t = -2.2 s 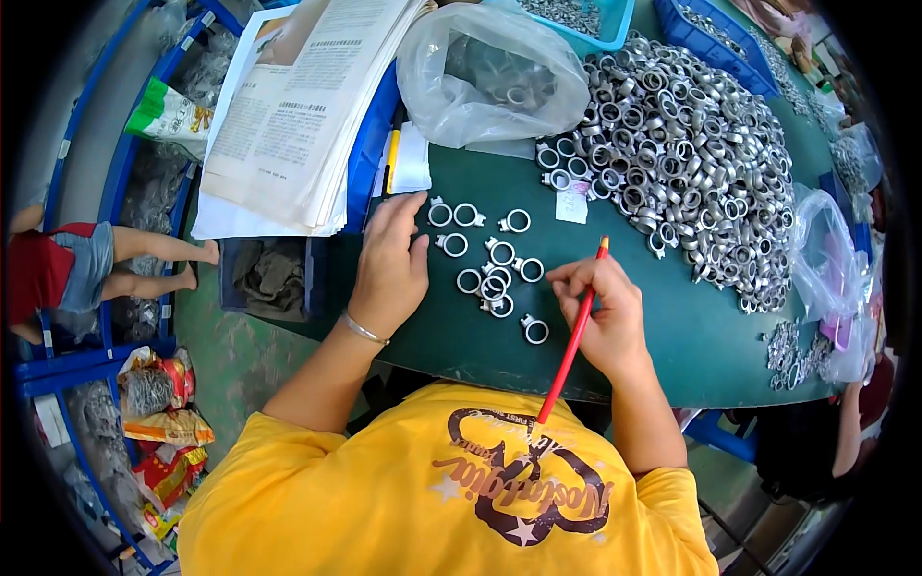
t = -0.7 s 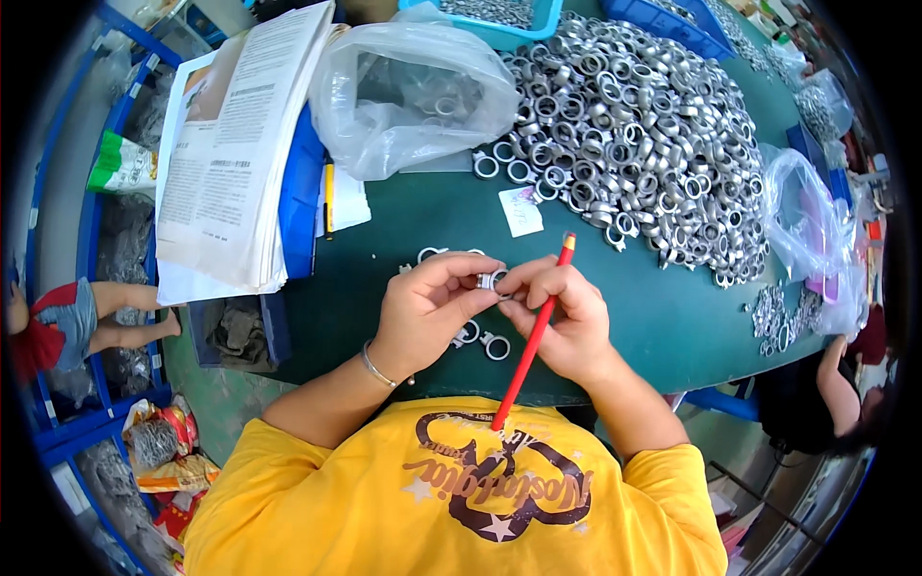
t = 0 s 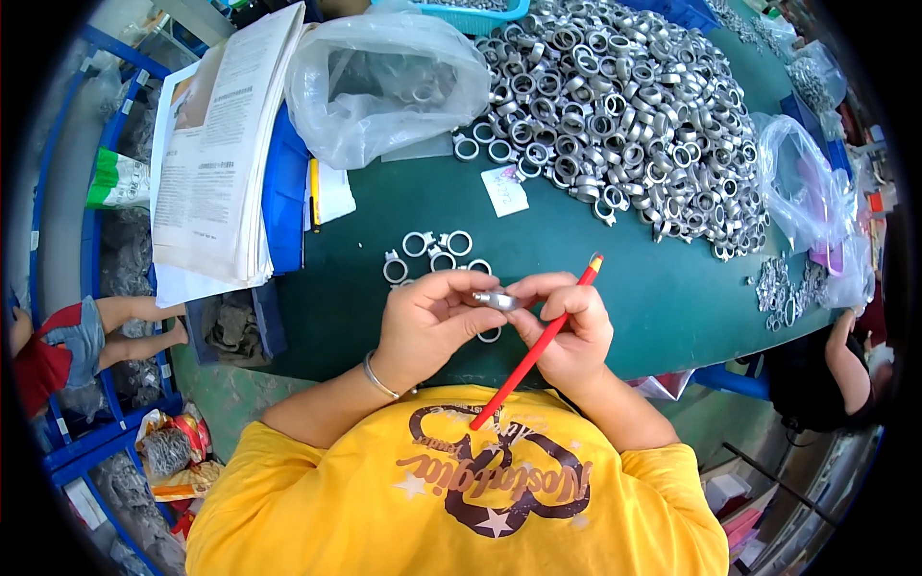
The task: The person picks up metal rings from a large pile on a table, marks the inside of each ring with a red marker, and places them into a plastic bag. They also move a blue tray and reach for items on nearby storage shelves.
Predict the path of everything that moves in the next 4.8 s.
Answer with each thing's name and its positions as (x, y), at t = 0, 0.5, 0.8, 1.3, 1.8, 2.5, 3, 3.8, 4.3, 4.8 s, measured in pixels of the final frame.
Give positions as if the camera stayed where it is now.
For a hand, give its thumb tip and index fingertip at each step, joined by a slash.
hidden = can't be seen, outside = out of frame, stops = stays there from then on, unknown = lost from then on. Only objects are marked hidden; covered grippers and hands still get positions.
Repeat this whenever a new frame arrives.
red marker pencil: (539, 346) (534, 354) (536, 357) (541, 357) (549, 356) (541, 333) (536, 328) (569, 114) (593, 188) (594, 208)
silver metal ring: (497, 300) (498, 304) (501, 304) (499, 304) (509, 303) (515, 288) (502, 276) stops
silver metal ring: hidden hidden hidden hidden hidden hidden hidden (565, 73) (580, 120) (577, 139)
left hand: (493, 315)/(494, 280) (498, 319)/(492, 287) (494, 317)/(493, 290) (492, 315)/(493, 262) (498, 322)/(501, 279) (504, 306)/(507, 271) (501, 297)/(497, 264) (495, 282)/(490, 263) stops
right hand: (511, 310)/(547, 314) (514, 319)/(541, 320) (516, 317)/(541, 315) (515, 325)/(544, 313) (524, 324)/(555, 318) (514, 306)/(541, 291) (512, 301)/(540, 293) (568, 88)/(592, 87) (584, 141)/(626, 141) (583, 159)/(624, 165)

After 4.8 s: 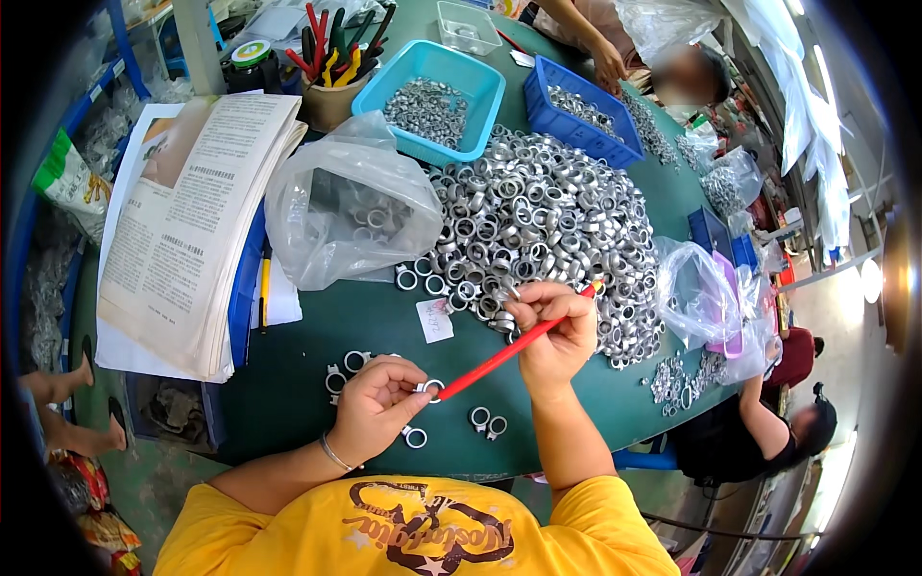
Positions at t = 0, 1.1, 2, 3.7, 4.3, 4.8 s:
red marker pencil: (516, 346) (507, 353) (568, 329) (526, 386) (544, 367) (577, 311)
silver metal ring: (509, 289) (493, 302) (508, 316) (478, 316) (492, 320) (522, 272)
right hand: (511, 305)/(544, 314) (498, 315)/(528, 324) (511, 308)/(527, 302) (484, 331)/(517, 330) (498, 318)/(529, 310) (537, 269)/(560, 267)

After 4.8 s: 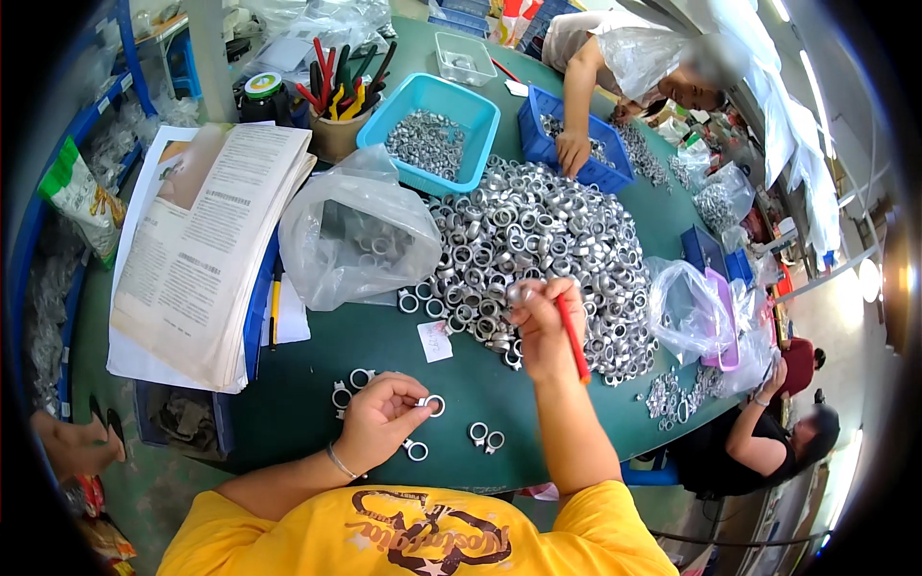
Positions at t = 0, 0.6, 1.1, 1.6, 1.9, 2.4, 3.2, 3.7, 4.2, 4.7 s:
red marker pencil: (569, 328) (605, 180) (595, 285) (559, 436) (537, 458) (577, 459) (605, 531) (560, 564) hidden hidden
silver metal ring: (434, 406) (438, 406) (447, 399) (416, 406) (434, 416) (469, 377) (482, 377) stops
left hand: (426, 409)/(423, 396) (437, 403)/(436, 398) (448, 402)/(447, 392) (423, 404)/(424, 396) (429, 405)/(441, 400) (462, 369)/(472, 365) (471, 422)/(482, 413) (494, 440)/(503, 435) (490, 432)/(499, 427) (486, 429)/(493, 425)
right hand: (531, 290)/(553, 288) (597, 180)/(605, 178) (619, 174)/(624, 178) (559, 380)/(556, 385) (538, 412)/(543, 416) (562, 415)/(550, 405) (618, 495)/(603, 497) (539, 543)/(526, 545) (542, 564)/(532, 571) (528, 570)/outside

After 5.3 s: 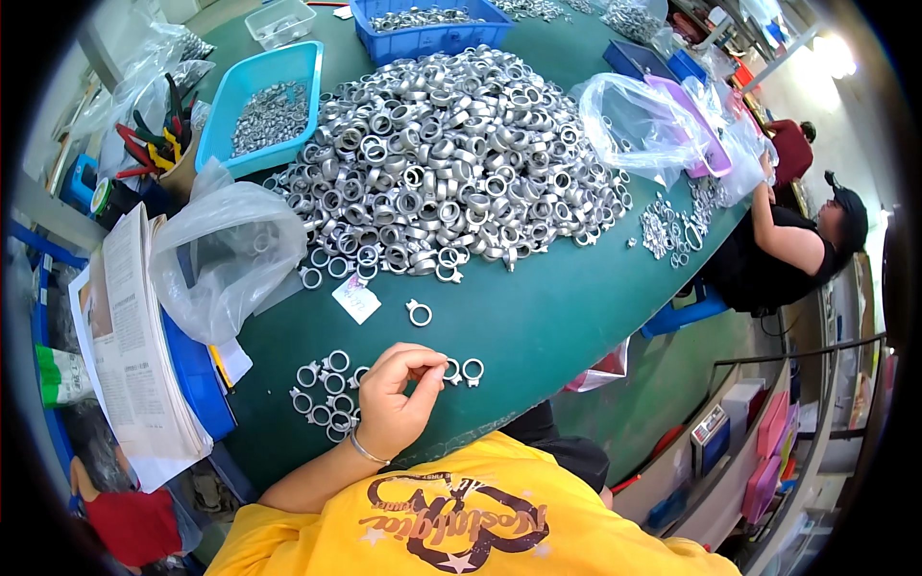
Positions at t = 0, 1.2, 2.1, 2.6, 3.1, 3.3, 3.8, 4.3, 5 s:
red marker pencil: hidden (585, 505) (597, 477) (593, 471) (599, 474) (612, 460) (619, 462) (613, 458) (607, 476)
left hand: (437, 369)/(439, 361) (418, 359)/(420, 345) (446, 383)/(452, 375) (471, 395)/(478, 391) (470, 395)/(475, 390) (479, 401)/(487, 395) (562, 480)/(584, 468) (547, 454)/(548, 446) (548, 463)/(544, 444)
right hand: (597, 480)/(592, 484) (566, 500)/(594, 471) (566, 470)/(562, 459) (574, 475)/(572, 457) (581, 472)/(583, 462) (592, 452)/(575, 456) (587, 447)/(576, 447) (585, 446)/(579, 453) (592, 497)/(589, 450)

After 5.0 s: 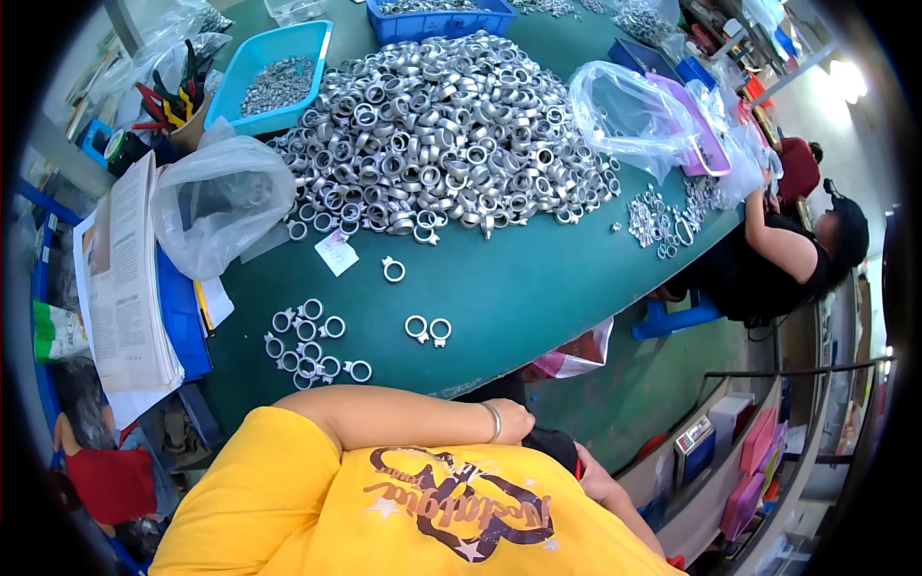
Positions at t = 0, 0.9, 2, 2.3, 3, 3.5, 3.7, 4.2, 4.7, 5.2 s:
red marker pencil: (579, 468) (590, 471) (479, 235) (462, 219) (431, 343) (419, 348) (424, 348) (427, 345) (426, 345) (435, 341)
silver metal ring: hidden hidden hidden (460, 183) (383, 305) (385, 313) (389, 313) (395, 310) stops
left hand: (516, 446)/(514, 426) (531, 453)/(529, 441) (362, 317)/(358, 299) (353, 311)/(346, 289) (391, 331)/(379, 287) (392, 330)/(381, 300) (392, 329)/(380, 300) (384, 324)/(381, 309) stops
right hand: (561, 488)/(562, 440) (568, 473)/(580, 465) (474, 199)/(483, 193) (459, 194)/(473, 191) (400, 318)/(419, 305) (393, 326)/(419, 312) (399, 324)/(423, 313) (406, 316)/(429, 313) (405, 315)/(428, 314) (416, 304)/(430, 293)

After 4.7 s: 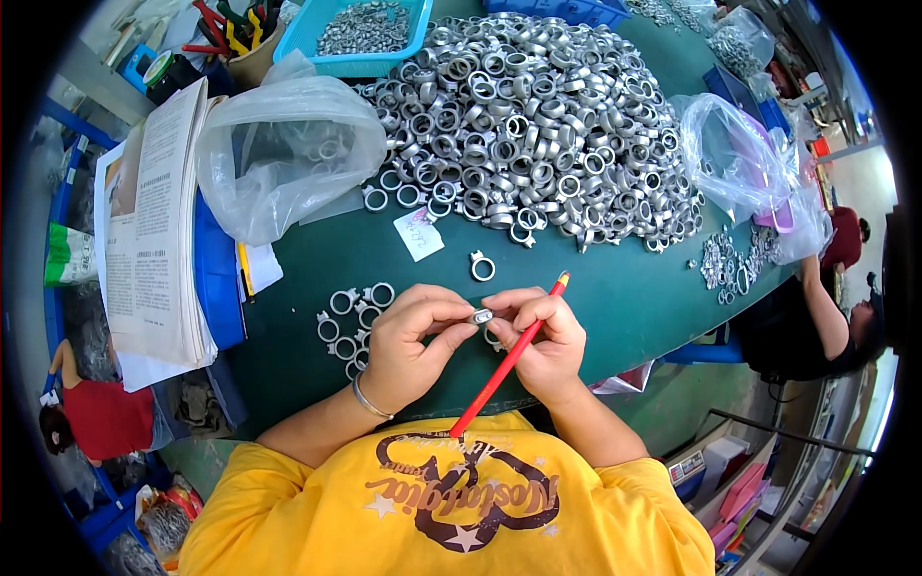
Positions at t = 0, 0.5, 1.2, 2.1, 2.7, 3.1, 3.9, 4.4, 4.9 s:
red marker pencil: (510, 360) (520, 358) (517, 370) (523, 367) (531, 366) (500, 319) (529, 348) (549, 351) (539, 350)
silver metal ring: (483, 269) (483, 269) (483, 269) (483, 269) (483, 269) (483, 268) (476, 310) (482, 317) (484, 317)
silver metal ring: (483, 317) (485, 319) (480, 326) (488, 327) (491, 316) (429, 305) (430, 335) stops
left hand: (464, 329)/(467, 311) (468, 330)/(469, 315) (473, 337)/(470, 310) (479, 350)/(472, 312) (470, 328)/(472, 304) (428, 283)/(446, 289) (470, 332)/(469, 323) stops
right hand: (492, 323)/(519, 329) (507, 313)/(526, 305) (493, 341)/(519, 329) (497, 344)/(535, 338) (507, 330)/(540, 326) (497, 287)/(513, 288) (504, 303)/(518, 298) (508, 302)/(510, 300) (498, 308)/(509, 300)

